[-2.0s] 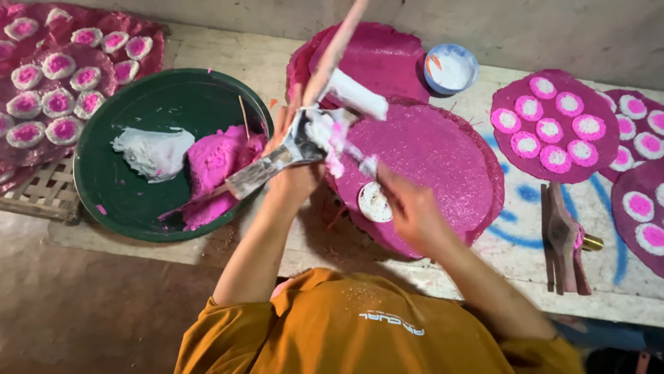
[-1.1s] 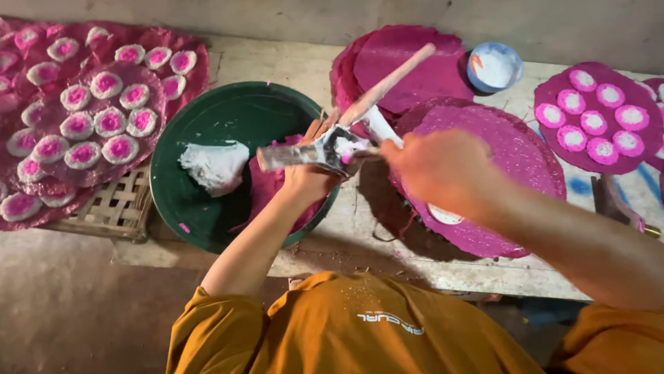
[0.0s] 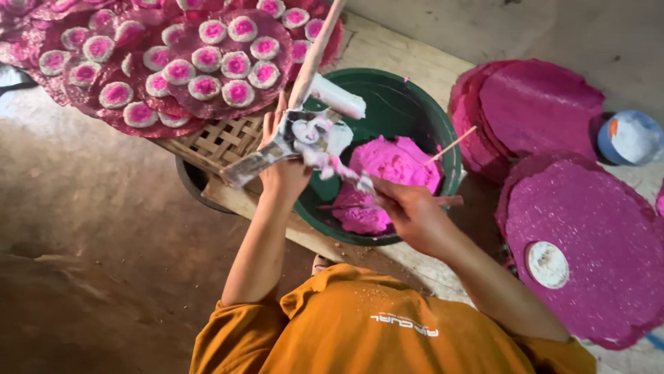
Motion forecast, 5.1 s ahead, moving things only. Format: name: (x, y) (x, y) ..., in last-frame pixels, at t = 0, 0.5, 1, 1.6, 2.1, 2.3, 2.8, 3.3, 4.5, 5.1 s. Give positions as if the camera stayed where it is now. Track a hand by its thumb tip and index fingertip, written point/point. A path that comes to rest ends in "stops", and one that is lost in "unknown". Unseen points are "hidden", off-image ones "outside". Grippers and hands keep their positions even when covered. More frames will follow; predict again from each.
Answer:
wooden press holder with brass barrel: (299, 135) (250, 124) (212, 167) (322, 189) (405, 229) (430, 236) (564, 290) (559, 283) (592, 256) (555, 239)
wooden press plunger with white piston: (313, 85) (254, 79) (222, 105) (347, 127) (438, 173) (471, 187) outside (653, 305) (643, 248) (590, 230)
small wooden dough spatula: (358, 180) (354, 161) (341, 147) (354, 151) (364, 155) stops
thin ring mold: (547, 265) (547, 265) (547, 265) (534, 261) (561, 234) (550, 225) (556, 237) stops
left hand: (325, 143)/(302, 106) (274, 122)/(233, 92) (244, 176)/(223, 146) (351, 205)/(350, 181) (430, 247)/(430, 224) (457, 257)/(458, 241) (578, 321)/(590, 293) (594, 320)/(586, 301) (572, 176)/(603, 166) (515, 157)/(526, 164)
right hand: (378, 195)/(370, 176) (380, 181)/(370, 163) (355, 166)/(358, 127) (521, 274)/(574, 243) (521, 247)/(593, 208) (530, 231)/(588, 185) outside (659, 335)/outside outside/(608, 303) (625, 259)/(587, 287)

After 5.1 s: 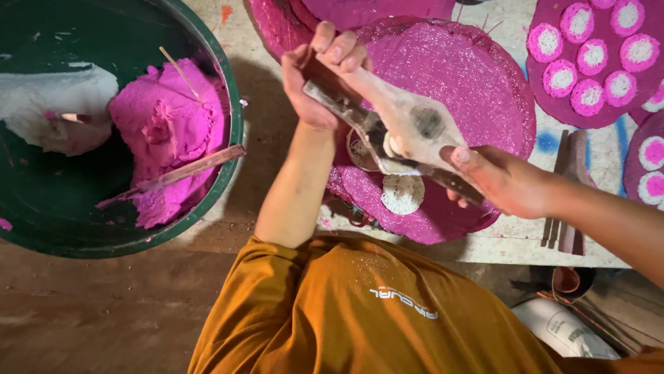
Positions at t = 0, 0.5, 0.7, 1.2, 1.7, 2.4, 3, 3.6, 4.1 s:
wooden press holder with brass barrel: (382, 148) (369, 123) (371, 145) (508, 131) (564, 140) (399, 82) (400, 68) (450, 87) (554, 148)
wooden press plunger with white piston: (417, 123) (410, 115) (405, 128) (568, 137) (624, 154) (427, 58) (429, 51) (484, 75) (589, 150)
thin ring mold: (367, 150) (367, 150) (367, 150) (375, 148) (401, 97) (394, 100) stops
left hand: (300, 48)/(318, 54) (295, 23)/(315, 36) (290, 44)/(316, 57) (375, 179)/(378, 102) (395, 128)/(400, 41) outside outside (389, 8)/(415, 26) (359, 128)/(382, 98)
right hand: (457, 149)/(439, 182) (442, 145)/(428, 161) (441, 158)/(443, 191) (602, 188)/(516, 171) (652, 217)/(553, 169) (457, 80)/(458, 124) (454, 76)/(453, 85) (529, 95)/(516, 134) (593, 204)/(519, 189)

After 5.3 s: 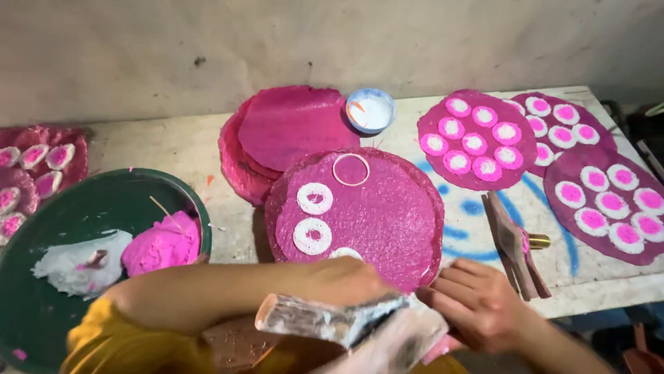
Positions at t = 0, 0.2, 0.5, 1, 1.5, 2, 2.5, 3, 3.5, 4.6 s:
wooden press holder with brass barrel: (348, 322) (346, 343) (317, 362) (290, 292) (270, 308) (194, 290) (90, 279) (84, 264) outside (16, 246)
wooden press plunger with white piston: (405, 338) (398, 346) outside (345, 273) (340, 275) (259, 243) (133, 215) (86, 197) outside (9, 189)
small wooden dough spatula: (96, 258) (96, 258) (96, 258) (96, 258) (96, 258) (96, 258) (96, 258) (109, 235) (118, 217) (126, 219)
white dough disc: (345, 255) (345, 255) (345, 255) (345, 255) (345, 255) (345, 255) (312, 221) (51, 251) outside (9, 237)
left hand: (385, 307)/(405, 297) (352, 348)/(370, 329) (288, 366)/(311, 340) (306, 328)/(315, 320) (287, 344)/(291, 339) (218, 317)/(221, 314) (132, 289)/(128, 283) (105, 251)/(76, 228) (13, 252)/outside (45, 233)/(18, 221)
right hand: (421, 347)/(419, 284) (432, 366)/(412, 308) outside (375, 246)/(364, 240) (391, 330)/(351, 349) (323, 261)/(322, 211) (302, 228)/(309, 206) (109, 262)/(50, 255) (127, 216)/(133, 215) (124, 221)/(139, 224)

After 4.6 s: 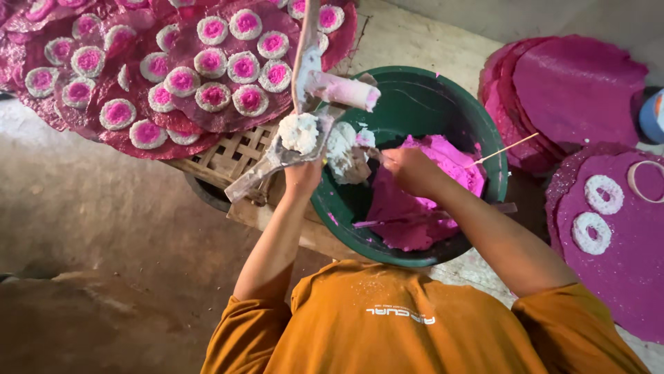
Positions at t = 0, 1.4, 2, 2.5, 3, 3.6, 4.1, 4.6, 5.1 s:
wooden press holder with brass barrel: (297, 141) (316, 171) (322, 166) (292, 142) (286, 122) (367, 192) (499, 290) (608, 281) outside
wooden press plunger with white piston: (316, 83) (355, 117) (363, 111) (312, 73) (301, 64) (436, 138) outside outside outside
small wooden dough spatula: (376, 155) (380, 180) (368, 174) (365, 186) (371, 186) (394, 185) (414, 185) stops
round magenta mesh mat: (619, 241) (619, 241) (619, 241) (619, 241) (619, 241) (619, 241) (619, 241) (619, 241) (586, 233)
left hand: (323, 140)/(308, 119) (352, 179)/(340, 141) (347, 167)/(333, 129) (320, 130)/(302, 99) (307, 117)/(293, 99) (385, 228)/(397, 199) (522, 325)/(535, 290) (620, 317)/(632, 290) (504, 179)/(502, 167)
right hand: (383, 160)/(386, 166) (437, 201)/(426, 181) (403, 185)/(396, 168) (387, 206)/(375, 181) (391, 198)/(380, 178) (448, 178)/(439, 114) outside/(656, 370) outside/(643, 291) outside

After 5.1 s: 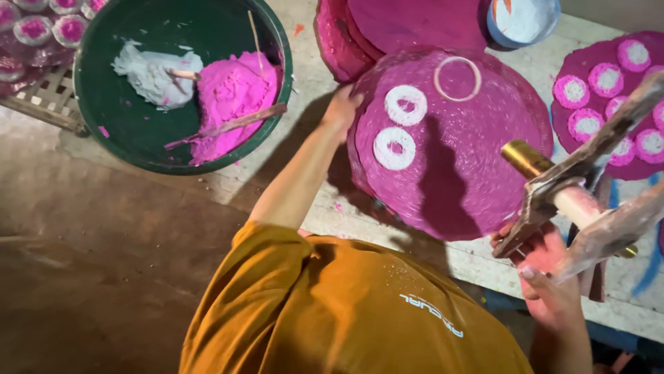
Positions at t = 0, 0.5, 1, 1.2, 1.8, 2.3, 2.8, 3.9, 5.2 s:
wooden press holder with brass barrel: (550, 187) (477, 161) (424, 145) (396, 122) (384, 108) (391, 132) (542, 137) (446, 126) (519, 141)
wooden press plunger with white piston: (607, 229) (534, 174) (468, 119) (434, 101) (417, 98) (423, 119) (598, 143) (477, 110) (555, 140)
thin ring mold: (458, 79) (458, 79) (458, 79) (458, 79) (458, 79) (458, 79) (389, 137) (433, 135) (437, 137)
left hand: (363, 94)/(366, 83) (369, 135)/(365, 95) (367, 62)/(385, 46) (335, 42)/(352, 32) (328, 30)/(345, 36) (331, 57)/(353, 56) (385, 167)/(388, 102) (386, 27)/(411, 49) (454, 125)/(441, 96)
right hand: (523, 269)/(525, 214) (535, 226)/(487, 190) (506, 145)/(476, 180) (475, 123)/(448, 152) (445, 117)/(441, 140) (456, 140)/(463, 178) (644, 185)/(532, 175) (502, 130)/(504, 174) (596, 165)/(560, 178)

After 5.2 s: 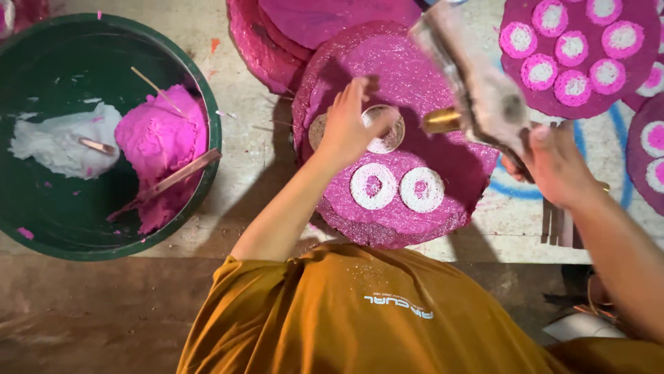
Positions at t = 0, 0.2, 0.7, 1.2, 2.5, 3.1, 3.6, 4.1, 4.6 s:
wooden press holder with brass barrel: (465, 114) (504, 124) (551, 167) (397, 313) (133, 235) (15, 146) (28, 146) outside outside
wooden press plunger with white piston: (500, 106) (539, 126) (588, 172) (471, 364) (164, 170) outside outside outside outside
small wooden dough spatula: (98, 145) (98, 145) (98, 145) (98, 145) (98, 145) (136, 118) (137, 136) (100, 72) (54, 147)
thin ring mold: (382, 129) (386, 130) (380, 86) (369, 70) stops
left hand: (395, 113)/(376, 84) (395, 158)/(378, 94) (394, 114)/(372, 36) (409, 332)/(433, 303) (159, 260)/(168, 234) (50, 137)/(22, 124) (66, 140)/(43, 129) outside (22, 184)/outside
right hand: (544, 128)/(515, 142) (574, 162)/(508, 162) (584, 221)/(519, 204) (498, 351)/(509, 291) (164, 218)/(96, 264) (147, 120)/(151, 118) (135, 148)/(161, 152) (109, 89)/(117, 91) (79, 156)/(76, 155)

